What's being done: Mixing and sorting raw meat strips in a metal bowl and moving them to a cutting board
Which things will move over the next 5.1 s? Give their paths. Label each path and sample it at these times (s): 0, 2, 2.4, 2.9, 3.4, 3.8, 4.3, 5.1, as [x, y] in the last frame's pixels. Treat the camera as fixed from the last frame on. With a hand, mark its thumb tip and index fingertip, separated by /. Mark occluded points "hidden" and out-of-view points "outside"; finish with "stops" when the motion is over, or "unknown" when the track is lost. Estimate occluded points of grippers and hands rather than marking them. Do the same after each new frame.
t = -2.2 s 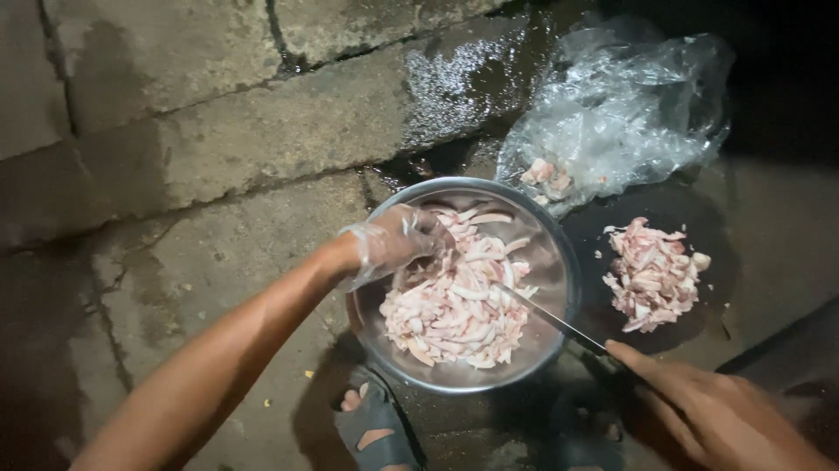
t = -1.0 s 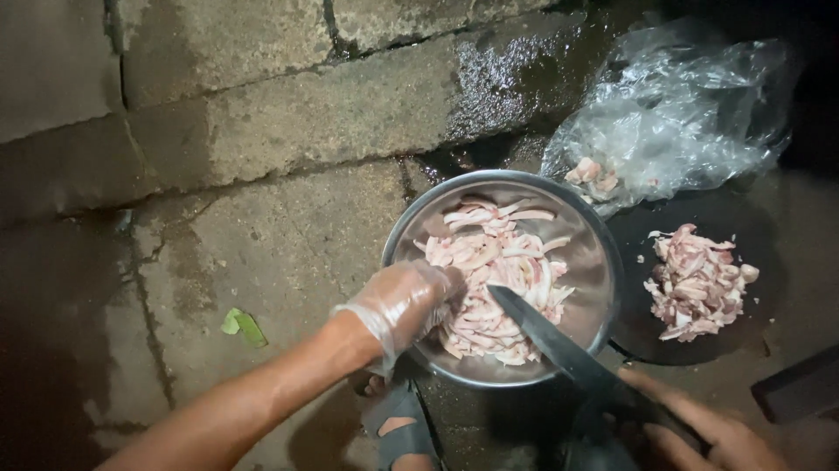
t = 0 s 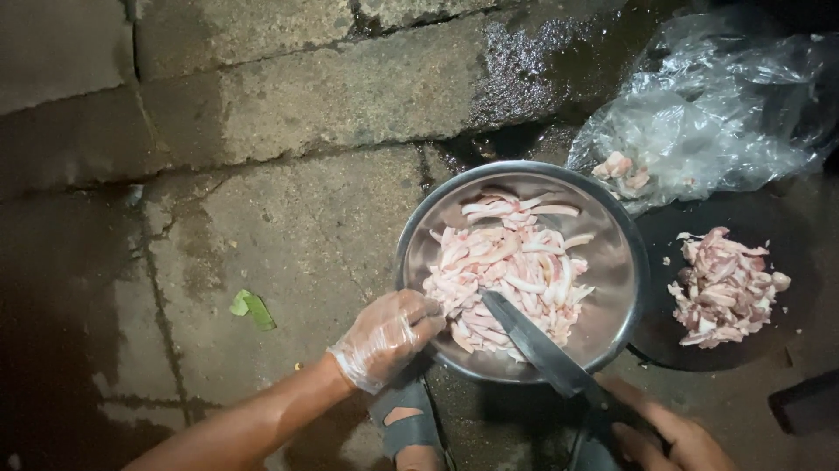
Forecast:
large kitchen knife: [561, 372] [567, 393] [583, 382] [589, 370] [603, 355] [610, 352] [649, 366] [636, 367]
heap of long raw meat strips: [509, 277] [528, 223] [533, 278] [526, 281] [521, 290] [523, 286] [514, 281] [526, 310]
left hand: [436, 338]/[442, 319] [642, 267]/[674, 260] [484, 276]/[492, 284] [474, 266]/[476, 275] [491, 286]/[507, 278] [487, 299]/[499, 270] [433, 300]/[455, 281] [538, 269]/[534, 273]
right hand: [619, 420]/[600, 379] [638, 468]/[614, 412] [652, 454]/[633, 398] [658, 437]/[641, 384] [652, 439]/[645, 380] [662, 433]/[652, 377] [715, 443]/[688, 382] [675, 446]/[668, 377]

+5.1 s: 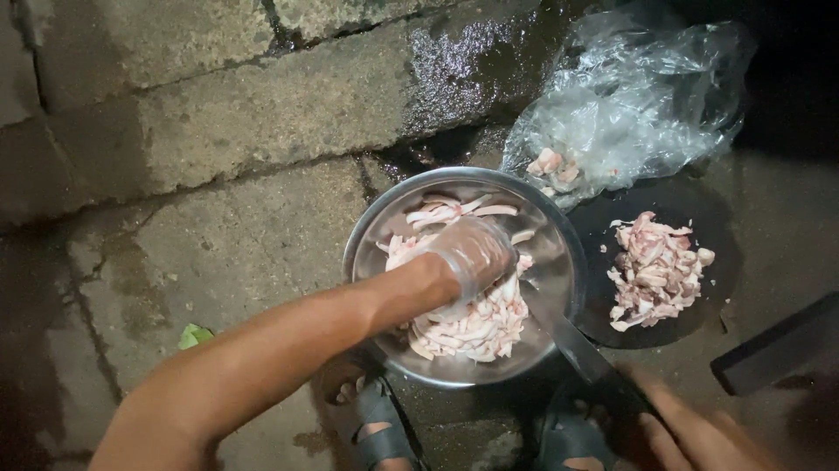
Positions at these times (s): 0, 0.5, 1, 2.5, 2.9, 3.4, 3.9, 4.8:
large kitchen knife: [582, 356] [591, 353] [589, 350] [545, 340] [543, 367] [553, 342] [530, 337] [600, 346]
heap of long raw meat strips: [472, 314] [469, 287] [463, 282] [470, 275] [472, 272] [469, 274] [456, 267] [463, 266]
left hand: [483, 270]/[479, 275] [432, 292]/[435, 296] [429, 329]/[398, 256] [408, 345]/[429, 265] [417, 324]/[423, 308] [398, 267]/[407, 256] [413, 393]/[449, 353] [431, 308]/[469, 272]
right hand: [621, 428]/[612, 361] [655, 415]/[632, 368] [613, 432]/[608, 334] [579, 456]/[583, 360] [579, 456]/[583, 387] [593, 465]/[613, 377] [589, 452]/[578, 354] [699, 436]/[654, 378]

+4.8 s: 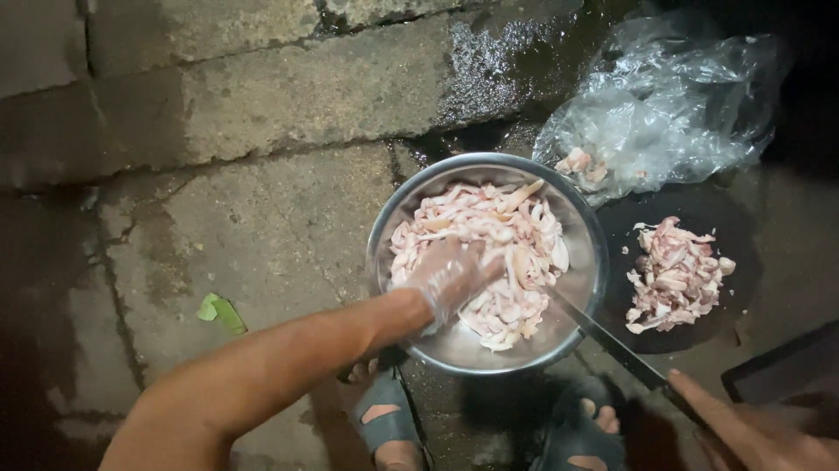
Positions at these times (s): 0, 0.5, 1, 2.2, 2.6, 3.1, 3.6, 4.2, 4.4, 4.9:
large kitchen knife: [616, 348] [605, 331] [611, 350] [607, 352] [576, 346] [564, 348] [568, 347] [580, 323] [539, 324] [520, 325]
heap of long raw meat strips: [492, 255] [496, 265] [494, 260] [499, 259] [483, 260] [487, 263] [493, 264] [491, 261] [499, 262] [483, 280]
left hand: [454, 296]/[495, 264] [488, 271]/[498, 247] [427, 290]/[439, 249] [486, 345]/[468, 251] [445, 336]/[445, 277] [443, 273]/[445, 253] [441, 314]/[480, 292] [463, 231]/[455, 238] [451, 280]/[496, 241] [557, 194]/[572, 203]
right hand: [711, 443]/[670, 383] [666, 377]/[639, 331] [663, 417]/[639, 354] [670, 423]/[644, 355] [651, 450]/[636, 366] [641, 452]/[619, 370] [622, 453]/[617, 363] [645, 423]/[633, 346] [612, 399]/[574, 376] [563, 402]/[550, 368]

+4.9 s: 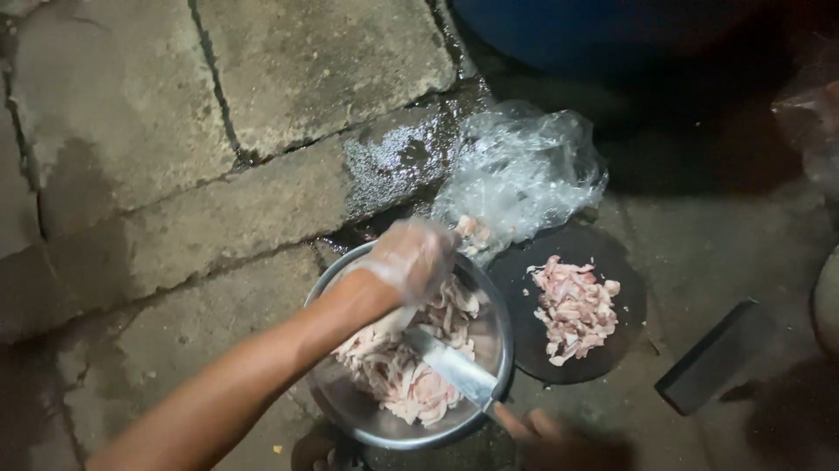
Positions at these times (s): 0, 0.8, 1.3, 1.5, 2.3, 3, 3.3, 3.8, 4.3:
small clump of meat scraps: [472, 233] hidden hidden hidden [597, 284] hidden hidden hidden hidden
left hand: [437, 257]/[456, 260] [465, 228]/[474, 210] [468, 221]/[461, 226] [464, 205]/[473, 204] [586, 291]/[614, 282] [474, 244]/[455, 252] [463, 233]/[472, 240] [474, 231]/[468, 238] [475, 215]/[473, 217]
right hand: [520, 443]/[499, 411] [508, 437]/[494, 410] [495, 429]/[490, 408] [499, 434]/[489, 408] [517, 446]/[496, 400] [512, 433]/[489, 398] [520, 453]/[491, 403] [517, 441]/[492, 396] [516, 425]/[495, 395]

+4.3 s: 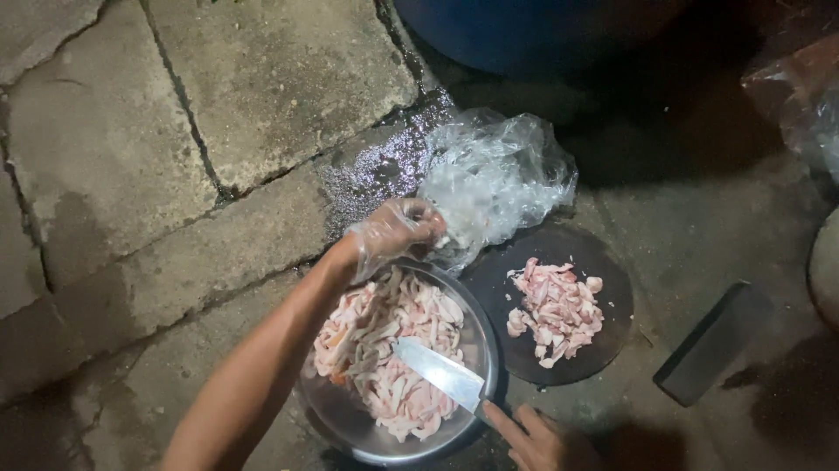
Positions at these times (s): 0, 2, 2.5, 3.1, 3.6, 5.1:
large kitchen knife: [452, 379] hidden hidden [509, 268] [545, 255] [539, 253]
round metal bowl: [395, 360] [386, 336] [307, 348] [317, 360] stops
heap of long raw meat strips: [388, 353] [374, 341] [313, 351] stops
clear plastic bag: [496, 181] [496, 181] [496, 181] [486, 192] [477, 188] [484, 194]
left hand: [441, 233]/[439, 235] [340, 261]/[353, 254] [274, 276]/[288, 262] [416, 268]/[434, 253] [425, 262]/[420, 273] [464, 274]/[466, 250]

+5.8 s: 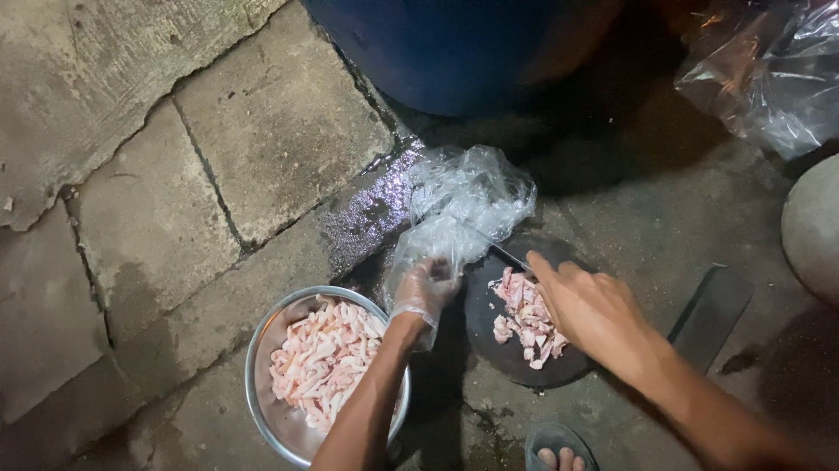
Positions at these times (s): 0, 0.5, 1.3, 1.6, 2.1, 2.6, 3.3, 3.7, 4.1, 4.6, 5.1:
large kitchen knife: [501, 250] [499, 251] [499, 252] [495, 250] [505, 251] [510, 259] [515, 268] [626, 302] [626, 342] [588, 349] [561, 352]
pile of chopped raw meat: [527, 318] [527, 318] [527, 318] [527, 318] [527, 318] [527, 318] [527, 318] [527, 318] [527, 318] [549, 297] [530, 293]
left hand: [447, 280]/[448, 261] [455, 281]/[450, 267] [470, 275]/[462, 271] [465, 277]/[462, 276] [468, 307]/[465, 309] [429, 270]/[424, 265] [435, 291]/[434, 261] [464, 311]/[464, 284] [529, 356]/[494, 274] [597, 333]/[556, 269] [540, 279]/[525, 268]
right hand: [545, 296]/[533, 269] [542, 294]/[528, 269] [540, 295]/[527, 271] [541, 293]/[527, 267] [545, 290]/[534, 258] [547, 297]/[538, 271] [570, 306]/[553, 275] [681, 377]/[663, 344] [667, 401]/[645, 391] [609, 387]/[606, 370] [580, 395]/[581, 375]

